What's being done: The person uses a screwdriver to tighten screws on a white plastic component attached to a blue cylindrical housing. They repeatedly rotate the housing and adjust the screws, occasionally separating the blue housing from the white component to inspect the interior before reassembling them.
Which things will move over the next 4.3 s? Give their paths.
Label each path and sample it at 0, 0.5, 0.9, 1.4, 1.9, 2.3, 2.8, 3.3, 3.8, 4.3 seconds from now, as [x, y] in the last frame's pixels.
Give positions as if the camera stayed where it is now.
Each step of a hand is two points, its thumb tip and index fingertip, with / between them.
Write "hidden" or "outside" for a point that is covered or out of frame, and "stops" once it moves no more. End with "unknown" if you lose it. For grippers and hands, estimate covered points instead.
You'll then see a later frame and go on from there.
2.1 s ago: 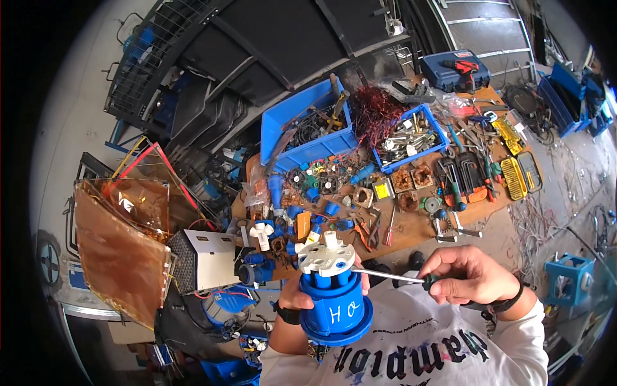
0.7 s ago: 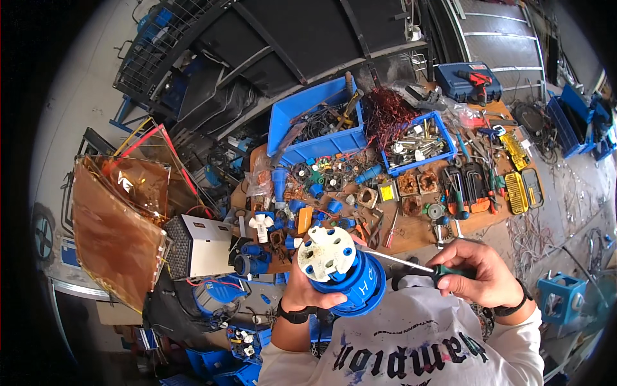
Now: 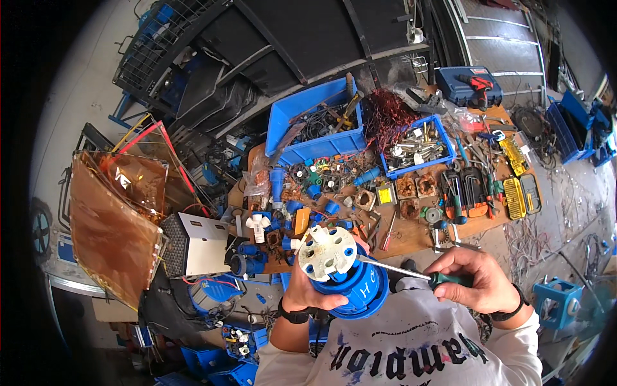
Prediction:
blue cylindrical housing with white end plate: [340, 274] [344, 272] [343, 272] [347, 270] [345, 268] [343, 266] [348, 263] [347, 265] [348, 265] [344, 269]
green-handled screwdriver: [421, 276] [421, 274] [415, 274] [413, 269] [415, 268] [409, 265] [413, 262] [411, 263] stops
left hand: [346, 303]/[351, 238] [354, 300]/[344, 237] [354, 299]/[344, 236] [359, 293]/[345, 231] [362, 291]/[341, 230] [359, 289]/[341, 230] [366, 286]/[344, 230] [363, 286]/[341, 233] [364, 284]/[344, 234] [361, 289]/[339, 236]
right hand: [434, 295]/[431, 276] [432, 293]/[430, 274] [429, 286]/[419, 276] [419, 291]/[422, 267] [427, 283]/[421, 272] [427, 271]/[416, 271] [420, 281]/[423, 265] [420, 273]/[417, 266] stops

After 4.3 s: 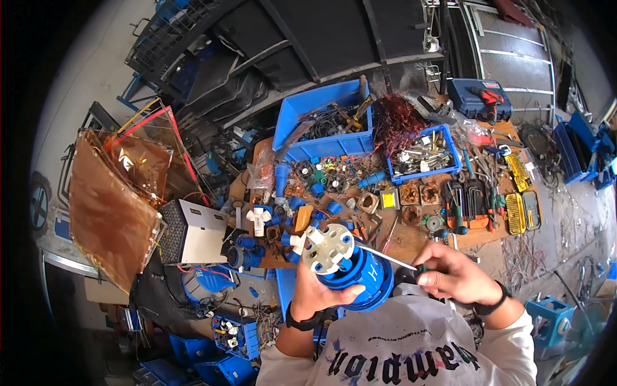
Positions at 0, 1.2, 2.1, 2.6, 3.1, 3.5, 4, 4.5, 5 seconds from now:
blue cylindrical housing with white end plate: [347, 268] [348, 279] [354, 273] [351, 277] [351, 280] [353, 279] [355, 283] [359, 283] [361, 271]
green-handled screwdriver: [411, 267] [411, 279] [419, 273] [416, 280] [417, 286] [409, 271] [420, 264] [430, 261] [431, 250]
left hand: [363, 289]/[344, 235] [369, 304]/[342, 248] [381, 299]/[339, 241] [380, 303]/[339, 247] [378, 309]/[341, 252] [356, 300]/[350, 235] [334, 280]/[356, 234] [347, 282]/[357, 237] [371, 275]/[347, 233]
right hand: [418, 280]/[417, 271] [429, 293]/[417, 282] [425, 289]/[429, 273] [423, 298]/[422, 279] [424, 305]/[421, 286] [419, 292]/[420, 270] [432, 283]/[432, 260] [441, 281]/[442, 255] [450, 268]/[449, 248]

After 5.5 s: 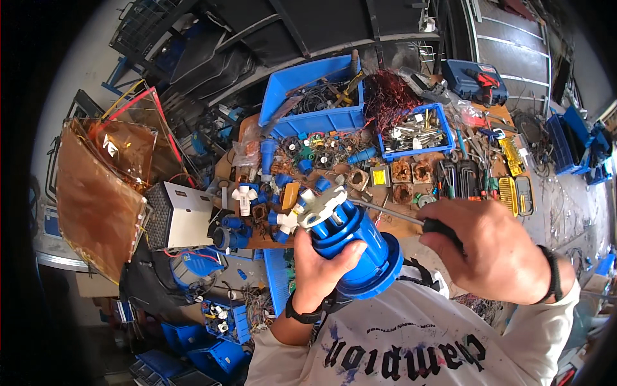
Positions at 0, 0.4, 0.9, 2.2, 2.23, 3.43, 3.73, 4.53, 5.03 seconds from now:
blue cylindrical housing with white end plate: [350, 243] [341, 236] [344, 233] [330, 245] [330, 245] [325, 254] [327, 255] [337, 265] [356, 257]
green-handled screwdriver: [416, 221] [397, 225] [398, 218] [405, 247] [405, 247] [404, 257] [406, 253] [395, 257] [415, 222]
left hand: [359, 245]/[329, 208] [350, 238]/[320, 202] [350, 232]/[322, 200] [346, 263]/[310, 205] [348, 264]/[307, 206] [357, 273]/[288, 222] [359, 272]/[308, 222] [309, 259]/[329, 219] [300, 248]/[345, 203]
right hand: [432, 242]/[428, 221] [409, 245]/[407, 225] [406, 233]/[404, 224] [414, 264]/[412, 243] [413, 264]/[412, 244] [410, 273]/[409, 255] [414, 267]/[414, 250] [403, 276]/[401, 255] [408, 273]/[404, 234]

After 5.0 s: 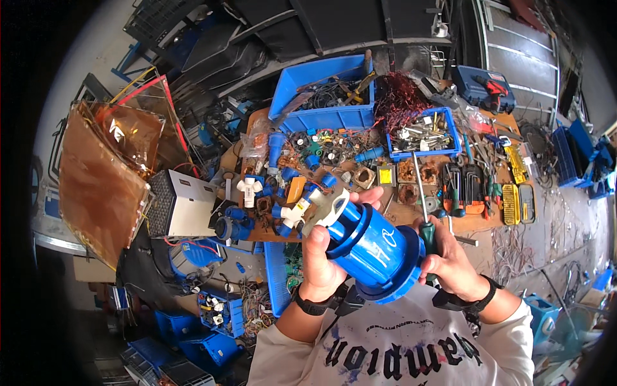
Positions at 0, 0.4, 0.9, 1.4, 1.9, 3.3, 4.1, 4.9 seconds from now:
blue cylindrical housing with white end plate: [366, 245] [376, 238] [384, 234] [389, 237] [386, 240] [364, 228] [342, 229] [344, 235]
green-handled screwdriver: [425, 215] [430, 217] [454, 217] [458, 218] [457, 220] [446, 196] [455, 252] [451, 259]
left hand: [313, 231]/[358, 191] [306, 232]/[367, 175] [354, 233]/[334, 166] [356, 232]/[342, 178] [355, 245]/[336, 188] [400, 241]/[374, 210] [369, 236]/[361, 212] [372, 241]/[367, 219]
right hand: [417, 263]/[413, 228] [419, 268]/[410, 225] [433, 267]/[432, 227] [430, 278]/[438, 226] [421, 293]/[437, 232] [430, 241]/[434, 207] [471, 273]/[458, 244] [463, 284]/[454, 256]

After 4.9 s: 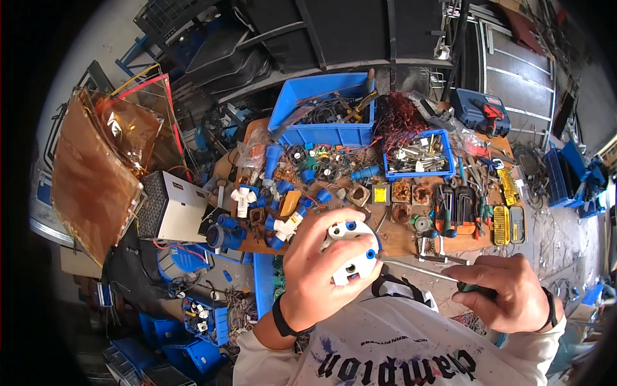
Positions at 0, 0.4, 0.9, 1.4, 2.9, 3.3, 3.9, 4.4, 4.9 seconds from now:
blue cylindrical housing with white end plate: [349, 254] [350, 247] [352, 245] [355, 251] [406, 252] [384, 262] [307, 232] [279, 214] [278, 220]
green-handled screwdriver: [448, 278] [447, 273] [441, 270] [440, 257] [426, 217] [398, 221] [383, 216] [345, 248] [311, 245]
left hand: [374, 260]/[374, 239] [374, 250]/[368, 232] [371, 244]/[366, 226] [377, 245]/[361, 224] [411, 301]/[399, 194] [396, 295]/[393, 222] [332, 250]/[292, 198] [291, 238]/[285, 193] [280, 240]/[293, 199]
right hand: [459, 300]/[452, 275] [462, 285]/[453, 260] [449, 293]/[443, 267] [446, 283]/[447, 247] [437, 251]/[400, 227] [417, 247]/[380, 232] [369, 233]/[369, 234] [342, 281]/[355, 253] [318, 278]/[316, 249]

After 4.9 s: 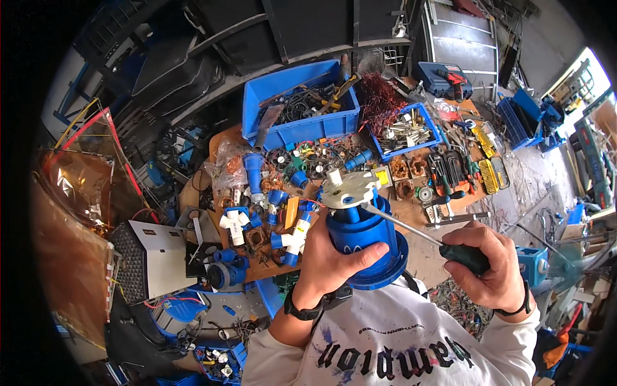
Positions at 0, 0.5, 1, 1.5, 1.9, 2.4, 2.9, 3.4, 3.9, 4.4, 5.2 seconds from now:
blue cylindrical housing with white end plate: [361, 231] [361, 232] [357, 233] [346, 238] [353, 237] [362, 237] [365, 239] [364, 255] [361, 263] [359, 264] [353, 252]
green-handled screwdriver: [432, 240] [432, 240] [440, 250] [419, 251] [411, 237] [445, 234] [436, 229] [438, 237] [445, 250] [447, 259] [426, 257]
left hand: [385, 251]/[361, 202] [386, 253]/[362, 200] [385, 256]/[345, 200] [374, 260]/[337, 206] [376, 254]/[351, 205] [369, 241]/[370, 211] [355, 262]/[363, 212] [360, 279]/[376, 222] [356, 292]/[372, 232] [368, 295]/[360, 230] [374, 281]/[345, 219]
right hand: [448, 268]/[449, 240] [450, 265]/[448, 237] [459, 273]/[456, 246] [441, 271]/[429, 247] [429, 256]/[420, 234] [462, 261]/[463, 231] [456, 259]/[455, 220] [462, 264]/[460, 232] [472, 275]/[467, 246] [473, 288]/[466, 256] [448, 283]/[440, 254]

